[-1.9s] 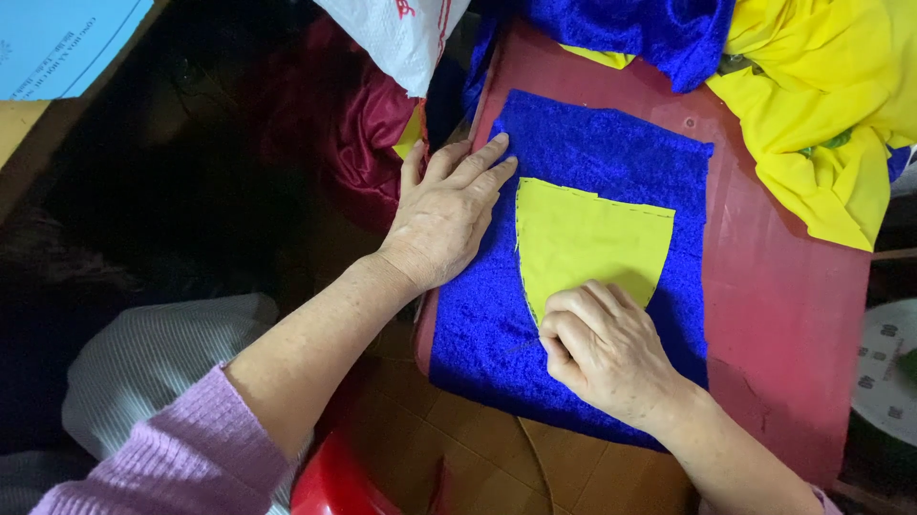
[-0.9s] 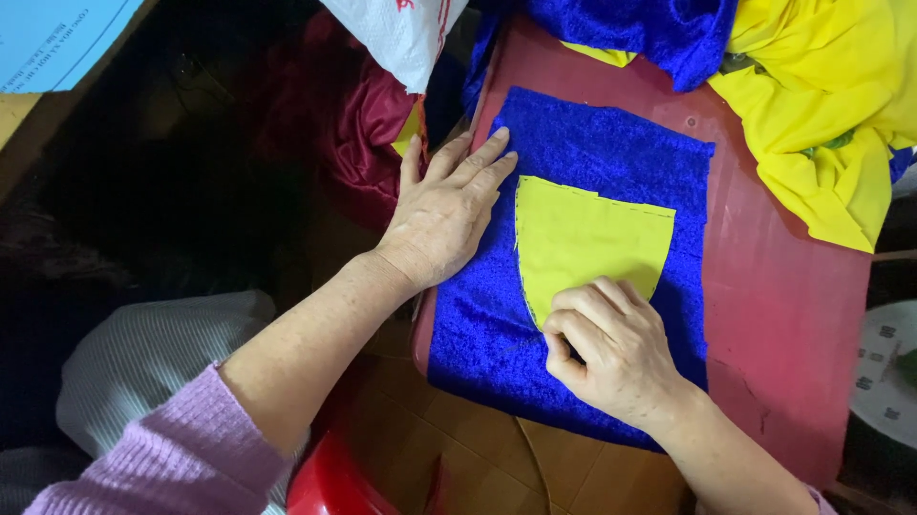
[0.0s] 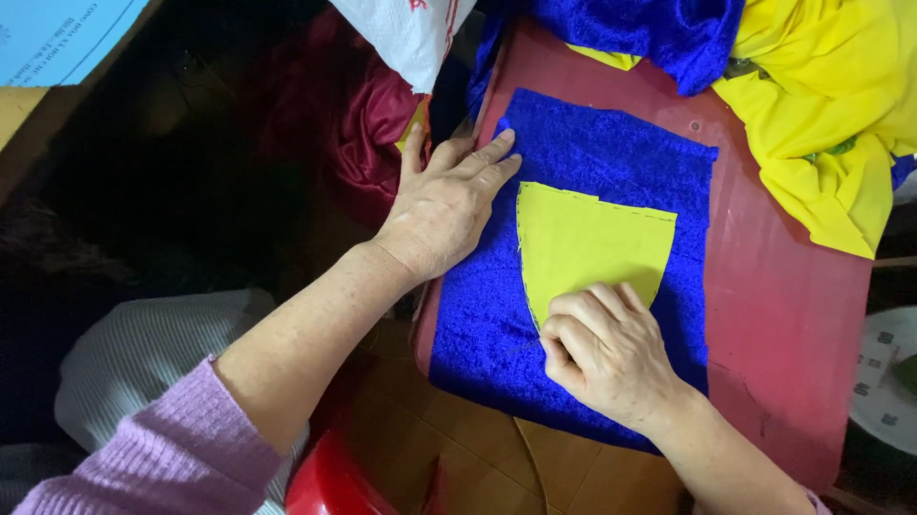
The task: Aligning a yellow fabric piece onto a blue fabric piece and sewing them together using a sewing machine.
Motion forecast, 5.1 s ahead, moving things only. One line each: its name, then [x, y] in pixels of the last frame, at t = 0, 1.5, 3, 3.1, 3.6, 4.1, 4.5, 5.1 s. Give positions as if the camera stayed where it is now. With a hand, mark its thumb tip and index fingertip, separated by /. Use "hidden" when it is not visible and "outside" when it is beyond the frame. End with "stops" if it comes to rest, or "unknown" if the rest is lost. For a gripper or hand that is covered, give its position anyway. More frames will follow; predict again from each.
small yellow fabric piece: [593, 259] [601, 273] [614, 296] [617, 293] [612, 312] [618, 319] [601, 309] [610, 297]
left hand: [484, 193]/[516, 161] [555, 334]/[548, 349] [540, 350]/[576, 339] [558, 347]/[575, 332] [634, 291]/[646, 260] [645, 279]/[644, 272] [562, 236]/[562, 219] [563, 242]/[581, 185]
right hand: [543, 331]/[555, 341] [633, 351]/[642, 365] [648, 379]/[638, 293] [662, 345]/[644, 292] [757, 206]/[741, 225] [734, 220]/[722, 249] [656, 322]/[692, 310] [700, 255]/[697, 235]

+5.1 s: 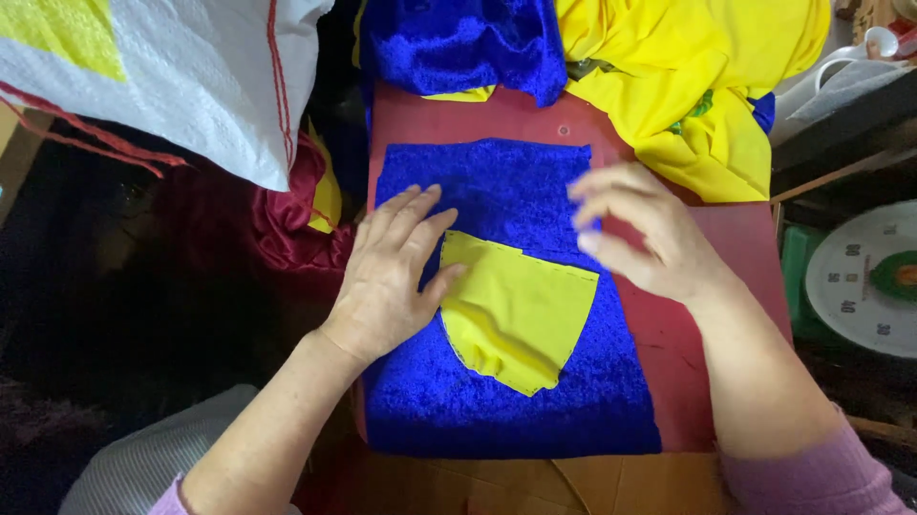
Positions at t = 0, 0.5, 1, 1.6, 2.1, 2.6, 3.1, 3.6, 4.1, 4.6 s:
small yellow fabric piece: [516, 306] [515, 307] [511, 312] [512, 304] [512, 308] [511, 326] [521, 304] [499, 286] stops
left hand: [460, 267]/[454, 213] [467, 253]/[457, 230] [456, 256]/[448, 262] [456, 259]/[454, 243] [461, 242]/[452, 241] [467, 300]/[464, 305] [432, 264]/[421, 264] [417, 236]/[421, 230] [472, 368]/[463, 354] [472, 353]/[460, 351]
right hand: [579, 244]/[573, 226] [558, 252]/[569, 245] [567, 271]/[582, 261] [556, 218]/[564, 177] [565, 272]/[577, 261] [559, 288]/[568, 279] [581, 252]/[580, 252] [575, 236]/[568, 227] [576, 232]/[565, 223] [577, 229]/[565, 220]

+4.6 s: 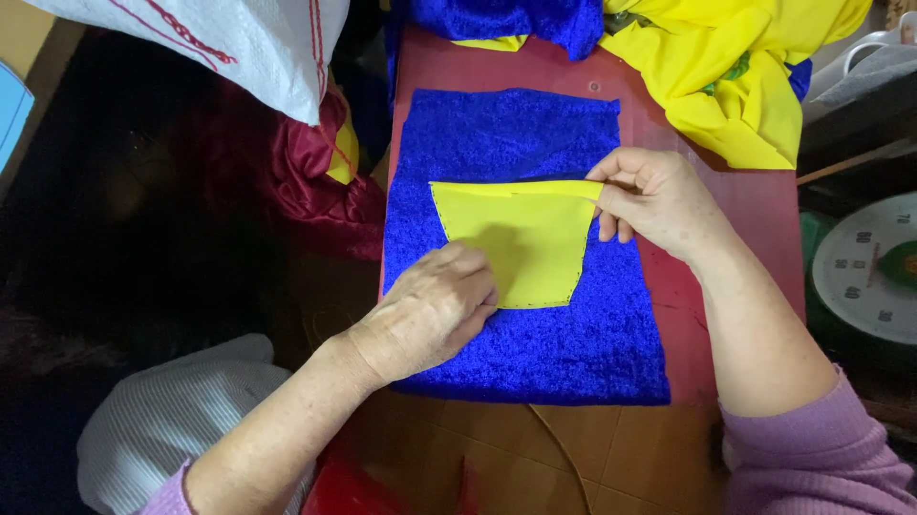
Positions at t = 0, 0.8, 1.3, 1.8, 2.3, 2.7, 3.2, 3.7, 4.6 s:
left hand: [490, 312]/[480, 308] [505, 342]/[496, 327] [549, 316]/[535, 312] [547, 313]/[528, 309] [543, 319]/[527, 312] [546, 318]/[530, 316] [557, 348]/[561, 317] [563, 354]/[572, 322] [558, 359]/[567, 301]
right hand: [602, 196]/[590, 186] [603, 204]/[587, 191] [602, 204]/[587, 192] [603, 204]/[589, 189] [604, 204]/[586, 189] [608, 213]/[590, 160] [607, 161]/[604, 154] [596, 183]/[588, 160] [614, 198]/[603, 199]

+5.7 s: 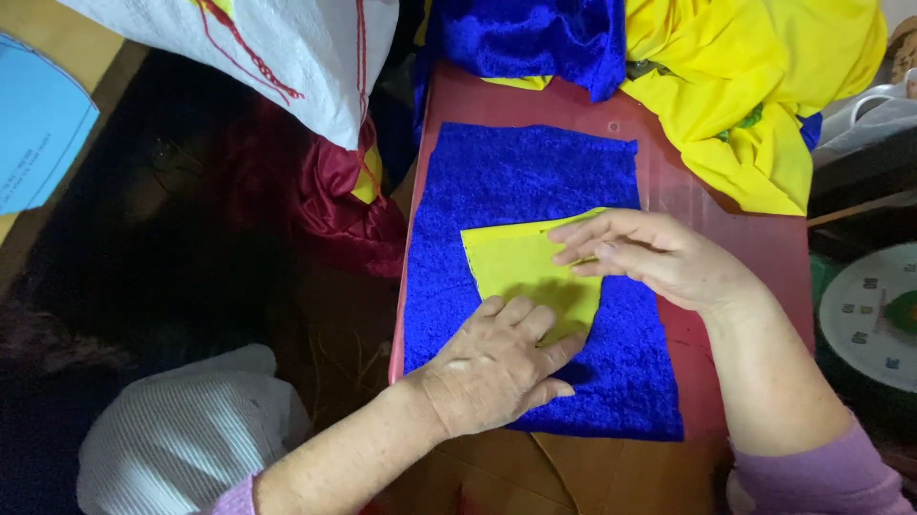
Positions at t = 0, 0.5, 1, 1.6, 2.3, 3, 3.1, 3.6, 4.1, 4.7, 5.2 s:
left hand: [568, 396]/[581, 333] [559, 376]/[571, 335] [477, 246]/[485, 217] [478, 225]/[468, 227] [474, 329]/[496, 313] [490, 305]/[508, 286] [487, 280]/[503, 259] [523, 303]/[538, 236] [506, 287]/[500, 259] [509, 348]/[498, 340] [505, 346]/[491, 343]
right hand: [597, 253]/[566, 250] [608, 256]/[575, 247] [608, 262]/[574, 268] [605, 296]/[557, 285] [603, 297]/[555, 279] [601, 292]/[560, 286] [598, 293]/[559, 284] [610, 262]/[577, 245] [634, 209]/[617, 197] [584, 342]/[588, 336] [582, 347]/[589, 340]

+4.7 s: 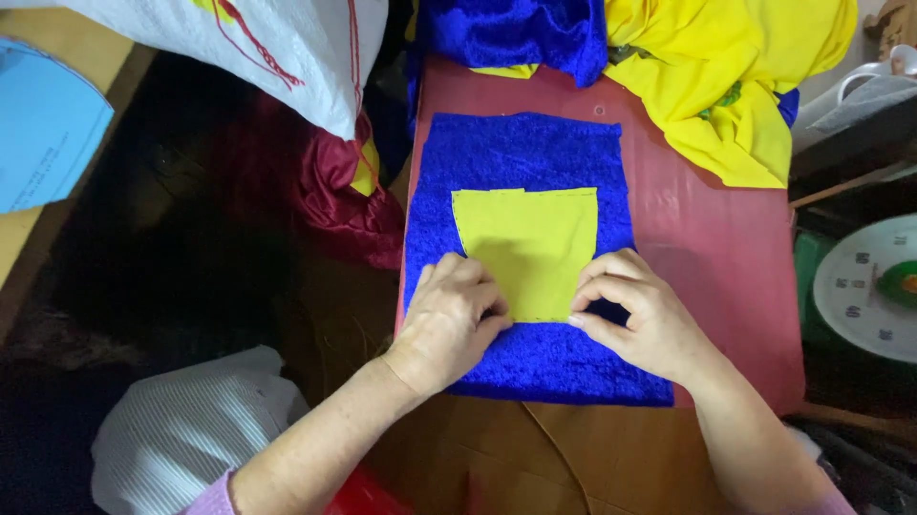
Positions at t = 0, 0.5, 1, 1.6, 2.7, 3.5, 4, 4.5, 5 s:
left hand: [505, 326]/[494, 318] [501, 324]/[489, 322] [505, 317]/[494, 312] [496, 306]/[495, 314] [500, 307]/[502, 320] [505, 307]/[498, 331] [489, 332]/[494, 336] [471, 329]/[492, 320] [514, 377]/[558, 324]
right hand: [577, 316]/[579, 310] [575, 322]/[581, 314] [576, 316]/[582, 310] [572, 298]/[568, 300] [576, 302]/[570, 310] [581, 312]/[573, 318] [569, 359]/[572, 324] [559, 355]/[573, 324] [562, 356]/[577, 325]

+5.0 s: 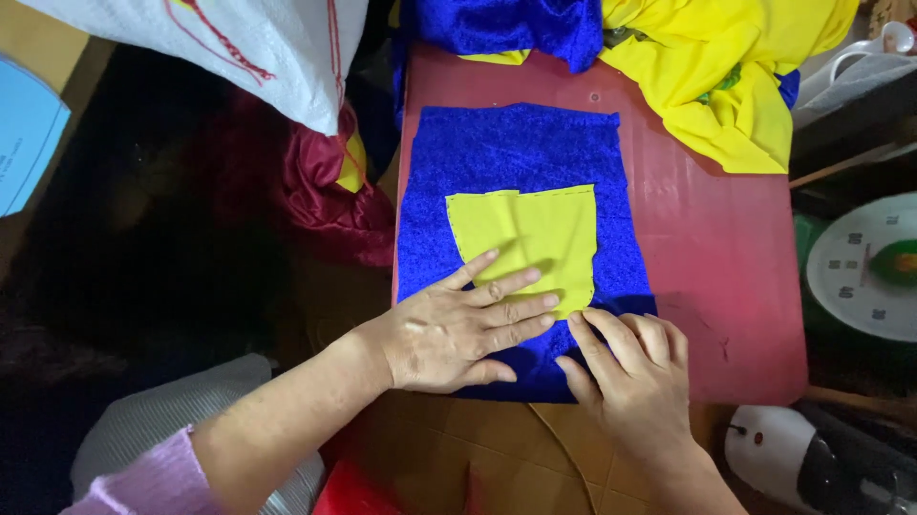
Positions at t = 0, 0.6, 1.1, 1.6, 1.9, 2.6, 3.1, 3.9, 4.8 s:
small yellow fabric piece: [527, 252] [523, 247] [523, 247] [523, 247] [523, 247] [529, 263] [562, 295] [558, 298] [571, 303]
rectangular blue velvet fabric piece: [524, 249] [524, 249] [524, 249] [524, 249] [525, 254] [532, 274] [561, 285] stops
left hand: [510, 377]/[554, 321] [509, 377]/[549, 314] [474, 404]/[510, 326] [397, 206]/[409, 172] [440, 160]/[449, 133] [440, 216]/[429, 176] [453, 359]/[420, 348] [621, 239]/[633, 197] [634, 268]/[641, 268]
right hand: [560, 353]/[574, 321] [563, 354]/[580, 303] [520, 384]/[557, 314] [633, 451]/[627, 437] [566, 418]/[552, 399] [593, 401]/[591, 403] [718, 319]/[723, 310] [675, 322]/[680, 329] [656, 332]/[652, 340]

